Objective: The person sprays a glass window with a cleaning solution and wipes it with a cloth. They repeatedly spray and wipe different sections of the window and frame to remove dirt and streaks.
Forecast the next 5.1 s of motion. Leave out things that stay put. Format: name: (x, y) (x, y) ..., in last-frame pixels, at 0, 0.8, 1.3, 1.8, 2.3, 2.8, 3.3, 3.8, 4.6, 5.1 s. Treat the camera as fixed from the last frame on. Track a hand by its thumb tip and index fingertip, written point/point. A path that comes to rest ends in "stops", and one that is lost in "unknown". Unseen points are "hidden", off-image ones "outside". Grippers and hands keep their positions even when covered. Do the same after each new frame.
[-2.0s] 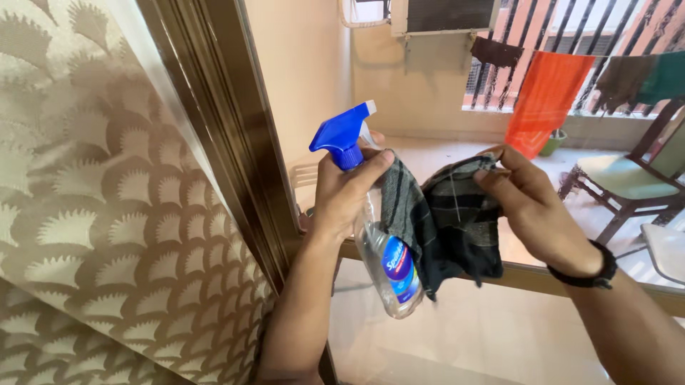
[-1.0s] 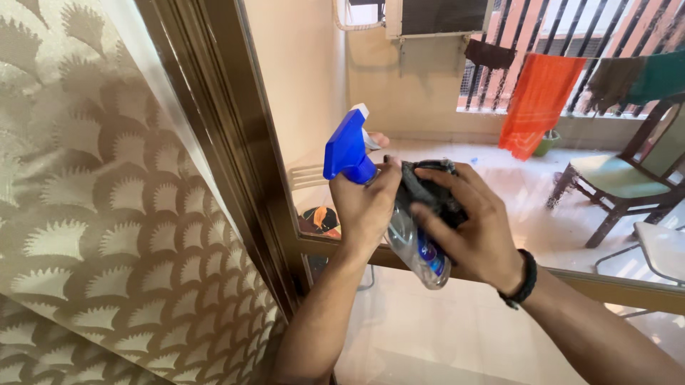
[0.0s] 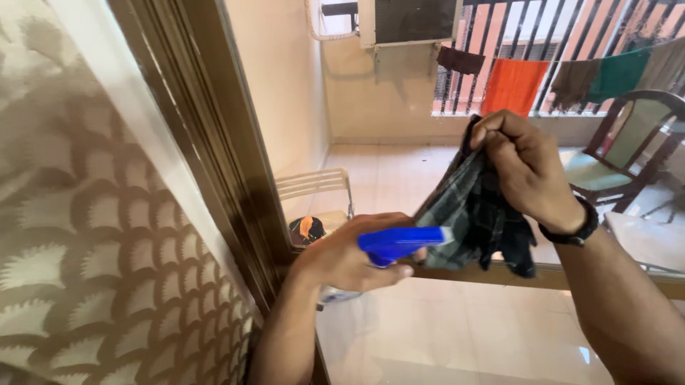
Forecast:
clear spray bottle with blue nozzle: (369, 262) (405, 179) (392, 180) (327, 254) (319, 231) (316, 227) (305, 228) (295, 225) (297, 277) (274, 236)
dark plaid cloth: (479, 212) (457, 183) (456, 185) (465, 151) (448, 101) (399, 137) (388, 96) (348, 126) (320, 225) (310, 86)
left hand: (408, 271)/(417, 249) (410, 170)/(414, 149) (403, 171)/(398, 153) (345, 225)/(337, 214) (329, 201)/(325, 189) (326, 195)/(325, 189) (317, 193)/(315, 182) (300, 188)/(296, 176) (300, 241)/(300, 233) (276, 206)/(274, 197)
right hand: (490, 137)/(472, 144) (488, 164)/(509, 140) (451, 188)/(471, 160) (413, 180)/(459, 153) (387, 163)/(394, 109) (379, 183)/(354, 147) (356, 161)/(326, 120) (338, 183)/(296, 141) (319, 169)/(310, 152) (296, 121)/(267, 90)

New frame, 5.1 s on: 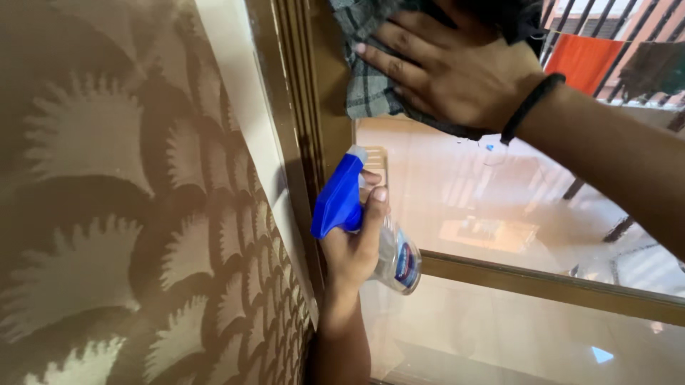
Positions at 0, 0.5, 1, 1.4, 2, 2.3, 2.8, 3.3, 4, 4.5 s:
clear spray bottle with blue nozzle: (372, 233) (392, 280) (479, 305) (533, 341) (547, 256) (570, 213) (587, 193) (599, 193) (603, 211) (648, 188)
dark plaid cloth: (433, 53) (428, 239) (575, 101) (537, 252) (595, 236) (647, 179) (658, 173) outside (609, 252) outside
left hand: (379, 198)/(372, 186) (398, 241)/(390, 226) (486, 269)/(477, 257) (527, 293)/(511, 276) (590, 192)/(545, 169) (610, 163)/(557, 131) (629, 128)/(569, 99) (638, 127)/(565, 102) (640, 147)/(583, 119) outside/(631, 83)
right hand: (407, 97)/(374, 54) (442, 184)/(420, 152) (519, 187)/(496, 151) (529, 280)/(507, 258) (590, 247)/(561, 213) (611, 224)/(583, 184) (646, 197)/(622, 161) outside/(681, 135) (634, 231)/(589, 221) outside

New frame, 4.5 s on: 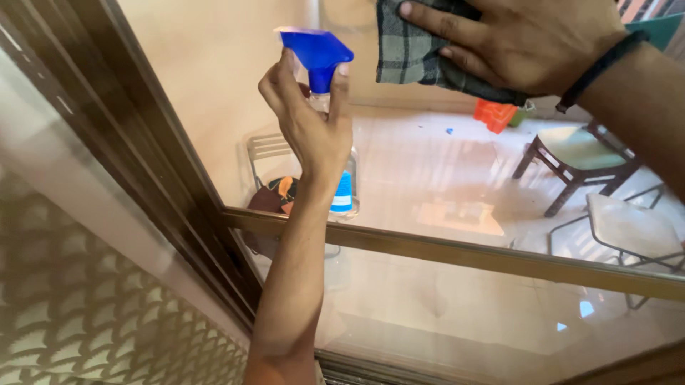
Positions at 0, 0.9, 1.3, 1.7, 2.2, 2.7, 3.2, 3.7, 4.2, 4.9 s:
clear spray bottle with blue nozzle: (330, 130) (364, 155) (387, 164) (487, 194) (497, 172) (557, 151) (579, 149) (681, 166) outside outside
dark plaid cloth: (466, 45) (545, 41) (481, 169) (517, 106) (525, 119) (511, 115) (430, 79) (558, 83) (592, 78) (632, 81)
left hand: (343, 73)/(288, 46) (378, 105)/(329, 80) (408, 116)/(360, 89) (514, 144)/(465, 114) (529, 119)/(473, 101) (522, 131)/(504, 91) (438, 75)/(405, 28) (608, 85)/(588, 37) (646, 69)/(654, 17) (671, 88)/outside
right hand: (452, 65)/(425, 22) (510, 64)/(495, 15) (465, 207)/(444, 179) (469, 153)/(478, 115) (481, 210)/(524, 157) (502, 192)/(600, 150) (526, 187)/(635, 151) (593, 185)/outside outside outside

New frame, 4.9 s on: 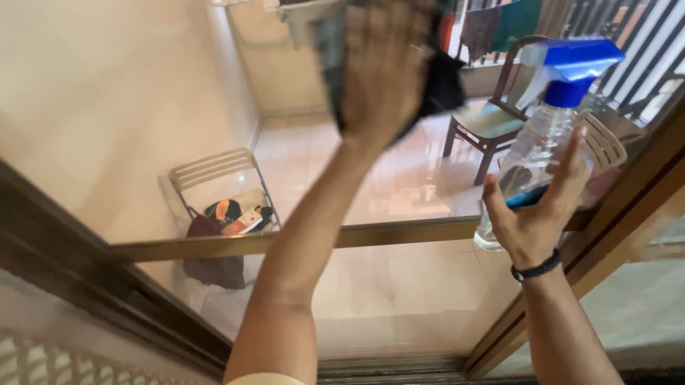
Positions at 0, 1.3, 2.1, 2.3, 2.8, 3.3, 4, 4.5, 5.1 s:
clear spray bottle with blue nozzle: (537, 150) outside outside outside outside outside outside outside outside
dark plaid cloth: (387, 64) (569, 23) (596, 139) (612, 43) (561, 186) (517, 184) (570, 173) (677, 8) (563, 173)
left hand: (417, 65)/(413, 24) (616, 24)/outside (612, 135)/(660, 99) (644, 60)/outside (581, 187)/(621, 166) (524, 192)/(564, 172) (586, 177)/(621, 151) outside (582, 174)/(601, 158)
right hand: (487, 177)/(582, 134) (669, 150)/outside outside outside (651, 173)/outside (634, 172)/outside (630, 175)/outside (654, 168)/outside (652, 173)/outside

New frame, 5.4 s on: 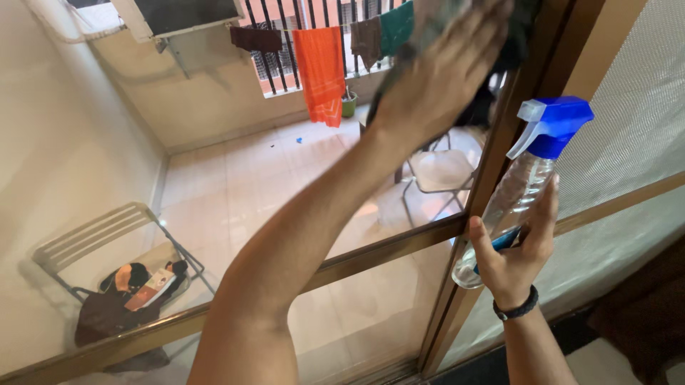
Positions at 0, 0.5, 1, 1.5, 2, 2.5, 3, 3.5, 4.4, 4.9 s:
clear spray bottle with blue nozzle: (518, 192) (509, 198) (511, 193) (509, 200) (505, 198) (451, 199) (463, 193) (477, 190) (449, 215) (371, 220)
dark plaid cloth: (455, 64) (419, 139) (387, 228) (433, 185) (421, 235) (308, 226) (352, 219) (411, 173) (347, 251) (319, 216)
left hand: (473, 69)/(493, 25) (426, 132)/(443, 119) (404, 226)/(425, 212) (456, 180)/(466, 150) (426, 250)/(444, 235) (313, 230)/(337, 209) (366, 228)/(393, 207) (422, 169)/(448, 139) (349, 257)/(372, 243) (331, 218)/(347, 188)
right hand: (471, 217)/(557, 178) (465, 217)/(549, 183) (467, 215)/(549, 180) (473, 227)/(543, 179) (464, 221)/(538, 190) (414, 224)/(482, 194) (424, 221)/(498, 189) (438, 214)/(517, 177) (411, 239)/(480, 199) (338, 253)/(396, 208)

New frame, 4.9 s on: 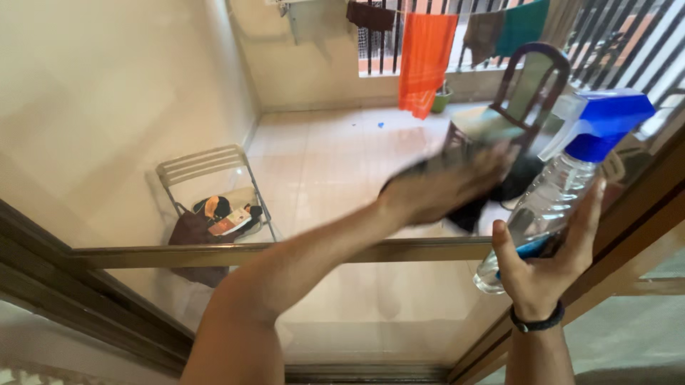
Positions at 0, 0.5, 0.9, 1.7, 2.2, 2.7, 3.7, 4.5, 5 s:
clear spray bottle with blue nozzle: (554, 195) (515, 186) (495, 177) (453, 164) (456, 149) (420, 153) (324, 155) (122, 168) (86, 167)
dark plaid cloth: (462, 184) (411, 74) (367, 219) (281, 134) (327, 226) (350, 177) (147, 143) (121, 87) (3, 112)
left hand: (473, 188)/(506, 161) (425, 71)/(453, 21) (370, 229)/(397, 214) (299, 139)/(304, 106) (335, 228)/(349, 213) (357, 178)/(366, 150) (158, 142)/(133, 127) (137, 85)/(108, 40) (21, 114)/outside
right hand: (494, 221)/(599, 187) (461, 213)/(553, 177) (440, 206)/(531, 176) (410, 190)/(469, 154) (402, 182)/(429, 145) (377, 189)/(399, 152) (303, 185)/(300, 158) (113, 189)/(103, 159) (88, 188)/(61, 159)

